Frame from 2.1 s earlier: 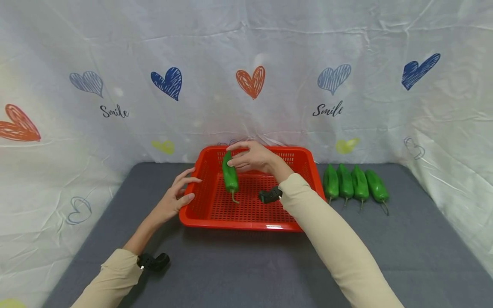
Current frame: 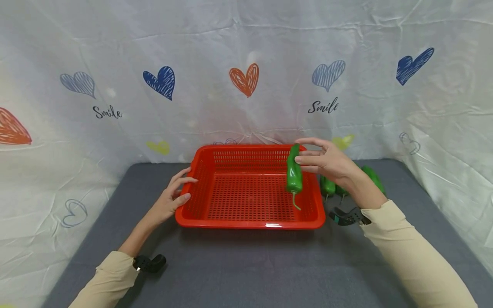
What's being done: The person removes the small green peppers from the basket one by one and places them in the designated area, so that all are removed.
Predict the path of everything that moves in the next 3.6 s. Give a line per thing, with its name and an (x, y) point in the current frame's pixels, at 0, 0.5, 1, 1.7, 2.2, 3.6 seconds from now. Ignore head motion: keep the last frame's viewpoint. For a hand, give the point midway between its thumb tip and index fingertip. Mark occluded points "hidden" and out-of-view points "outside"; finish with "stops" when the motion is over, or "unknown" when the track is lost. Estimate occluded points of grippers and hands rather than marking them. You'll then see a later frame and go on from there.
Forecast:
small green pepper: (293, 172) (315, 171) (334, 173) (356, 174) (370, 173) (386, 181)
right hand: (295, 151) (318, 150) (336, 153) (358, 156) (373, 155) (387, 167)

